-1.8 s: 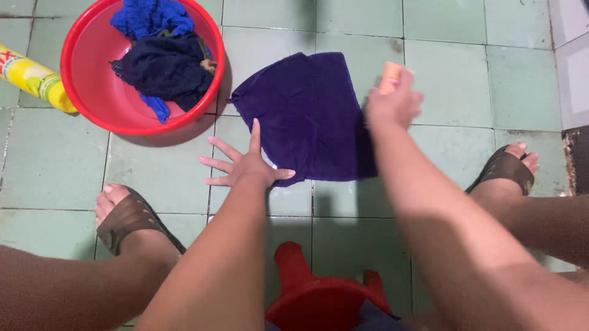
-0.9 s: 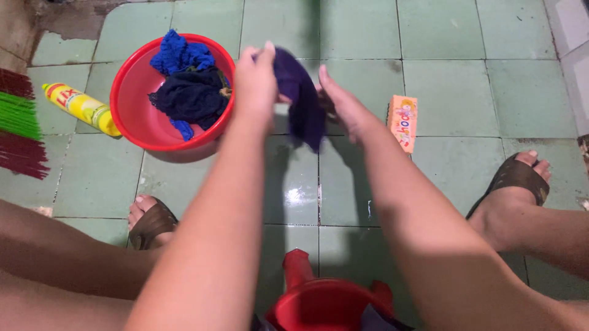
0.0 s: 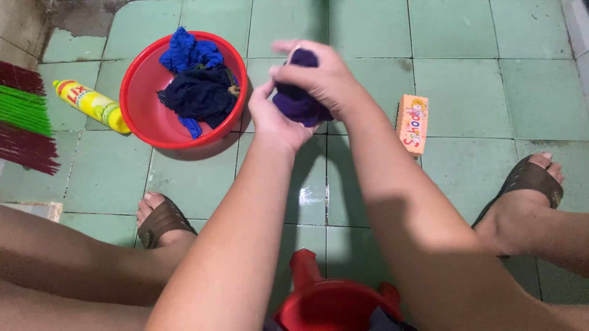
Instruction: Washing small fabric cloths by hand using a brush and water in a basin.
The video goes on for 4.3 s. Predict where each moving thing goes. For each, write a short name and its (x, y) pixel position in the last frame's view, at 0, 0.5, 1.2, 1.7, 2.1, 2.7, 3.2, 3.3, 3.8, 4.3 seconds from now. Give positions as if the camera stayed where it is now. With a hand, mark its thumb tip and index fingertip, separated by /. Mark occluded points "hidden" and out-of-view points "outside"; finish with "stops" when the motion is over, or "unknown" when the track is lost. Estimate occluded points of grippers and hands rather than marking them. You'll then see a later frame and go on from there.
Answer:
purple cloth: (299, 92) (296, 109) (224, 84) (239, 99) stops
navy scalloped cloth: (198, 94) (198, 94) (198, 94) (198, 94) (198, 94) (281, 120) (285, 51) (300, 62) (341, 104) (355, 124)
red plastic basin: (184, 90) (184, 90) (184, 90) (191, 101) (258, 111) (262, 105) (269, 120) stops
left hand: (274, 78)/(301, 71) (263, 94)/(276, 103) (189, 101)/(209, 93) (261, 133)/(241, 120) (282, 126)/(283, 147) (279, 117)/(269, 120) outside (258, 17)/(301, 16) (310, 68)/(315, 99) (319, 105)/(345, 118)
right hand: (277, 71)/(285, 69) (305, 57)/(308, 83) (296, 61)/(284, 82) (321, 89)/(312, 96) (318, 96)/(329, 94) (321, 113)/(333, 95) outside/(323, 7) outside/(288, 12) (332, 48)/(317, 66) (366, 67)/(367, 83)

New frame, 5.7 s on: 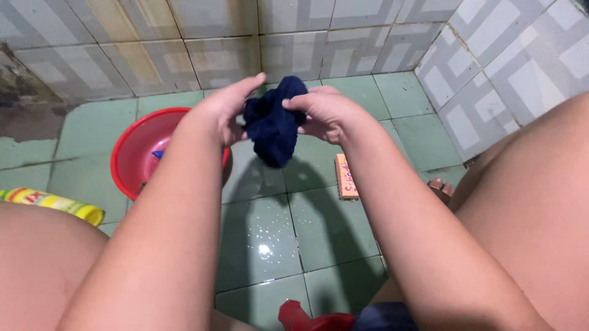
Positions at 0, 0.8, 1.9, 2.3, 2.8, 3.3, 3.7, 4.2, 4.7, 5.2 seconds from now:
navy scalloped cloth: (274, 121) (243, 136) (259, 126) (265, 195) (277, 199) (275, 194) (275, 194) (283, 192) (281, 186) (281, 186)
left hand: (261, 75)/(265, 88) (229, 107)/(214, 108) (220, 84)/(218, 74) (256, 151)/(257, 161) (242, 159)/(237, 166) (204, 174)/(181, 155) (176, 197)/(151, 177) (265, 187)/(253, 168) (289, 200)/(280, 176) (278, 202)/(274, 179)
right hand: (286, 102)/(286, 101) (282, 117)/(301, 95) (296, 149)/(312, 150) (316, 161)/(321, 167) (270, 185)/(267, 173) (286, 205)/(297, 173) (295, 205)/(308, 181) (287, 204)/(310, 180) (292, 205)/(310, 181) (305, 199)/(316, 176)

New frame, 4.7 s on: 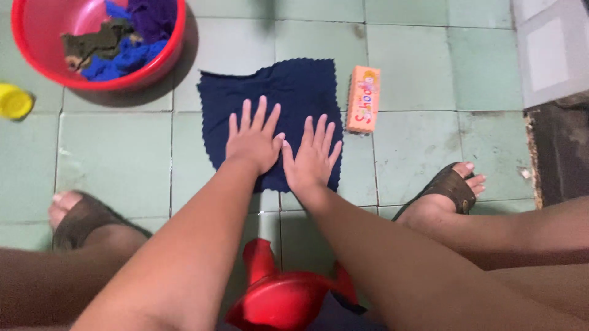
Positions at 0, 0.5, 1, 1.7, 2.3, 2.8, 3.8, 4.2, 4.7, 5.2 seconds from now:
orange scrub brush: (363, 99) (363, 99) (363, 99) (363, 99) (333, 59) (325, 77) (248, 97) (345, 64) (299, 73) (251, 90)
left hand: (283, 136)/(276, 105) (269, 137)/(269, 107) (270, 131)/(271, 99) (255, 144)/(241, 114) (254, 148)/(241, 119) (253, 147)/(240, 117) (250, 148)/(237, 118) stops
right hand: (285, 143)/(312, 117) (302, 139)/(320, 113) (303, 128)/(317, 102) (295, 107)/(307, 93) (308, 66)/(350, 41) (308, 85)/(335, 84) (244, 106)/(269, 85) (328, 73)/(355, 63) (286, 88)/(315, 56) (237, 114)/(251, 74)

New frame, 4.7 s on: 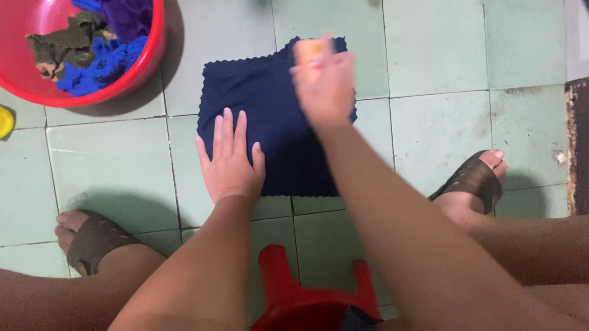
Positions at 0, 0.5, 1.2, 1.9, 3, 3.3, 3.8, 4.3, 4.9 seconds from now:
orange scrub brush: (314, 61) (256, 89) (280, 65) (351, 34) (286, 49) (291, 41) (358, 39) (346, 86) (380, 74)
navy scalloped cloth: (278, 120) (278, 120) (278, 120) (278, 120) (278, 120) (278, 120) (276, 122) (271, 130) (268, 123)
left hand: (257, 147)/(240, 113) (255, 148)/(238, 112) (255, 148)/(239, 113) (257, 146)/(244, 111) (258, 144)/(245, 110) (258, 143)/(245, 108) (245, 141)/(232, 106) (249, 132)/(220, 96) (253, 128)/(223, 93)
right hand: (297, 72)/(333, 30) (240, 111)/(253, 62) (267, 81)/(282, 39) (339, 36)/(365, 16) (274, 61)/(300, 26) (274, 51)/(294, 38) (340, 36)/(379, 18) (329, 91)/(363, 67) (362, 70)/(400, 56)

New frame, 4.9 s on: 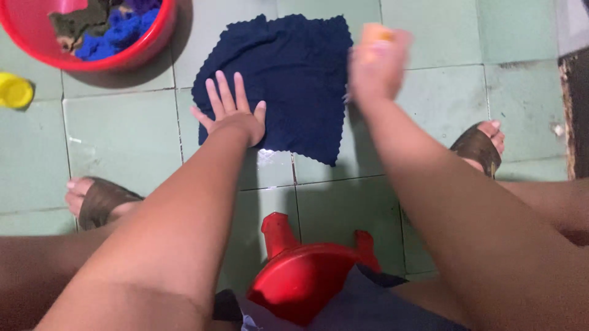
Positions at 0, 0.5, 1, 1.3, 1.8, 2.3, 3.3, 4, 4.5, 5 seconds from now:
orange scrub brush: (375, 48) (253, 63) (265, 96) (174, 74) (205, 84) (244, 96) (271, 99) (247, 98) (256, 104) (274, 99)
left hand: (261, 104)/(235, 73) (260, 27)/(230, 21) (278, 119)/(249, 81) (201, 75)/(160, 66) (225, 92)/(194, 55) (260, 123)/(253, 73) (282, 117)/(267, 80) (257, 125)/(261, 81) (270, 129)/(267, 88) (274, 113)/(262, 82)
right hand: (359, 48)/(392, 34) (279, 20)/(269, 26) (291, 105)/(311, 69) (295, 104)/(317, 69) (292, 103)/(316, 71) (290, 106)/(314, 75) (285, 102)/(314, 70) stops

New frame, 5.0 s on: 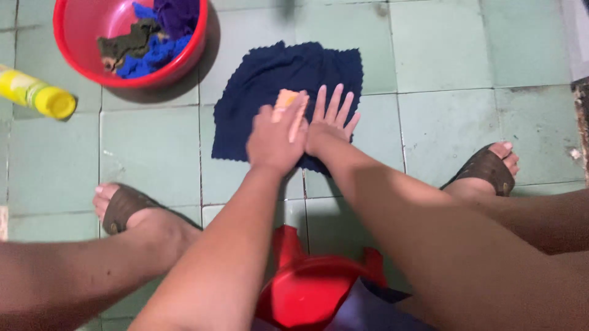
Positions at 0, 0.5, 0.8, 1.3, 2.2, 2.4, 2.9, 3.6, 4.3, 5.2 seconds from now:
orange scrub brush: (290, 112) (261, 110) (220, 108) (247, 105) (221, 103) (298, 104) (288, 106) (288, 110) (68, 116) (68, 116)
navy scalloped cloth: (287, 101) (287, 101) (287, 101) (287, 101) (287, 101) (287, 101) (287, 101) (287, 101) (271, 107) (283, 59)
left hand: (290, 125)/(279, 98) (278, 127)/(259, 104) (245, 123)/(225, 91) (257, 126)/(246, 94) (240, 113)/(213, 89) (307, 120)/(301, 88) (296, 126)/(288, 97) (300, 129)/(299, 95) (248, 75)/(233, 67) (262, 21)/(273, 30)
right hand: (301, 117)/(327, 84) (301, 115)/(330, 86) (301, 115)/(328, 85) (302, 113)/(329, 81) (303, 112)/(330, 81) (303, 115)/(327, 79) (299, 112)/(330, 78) (300, 116)/(328, 81) (275, 92)/(277, 90) (294, 19)/(270, 29)

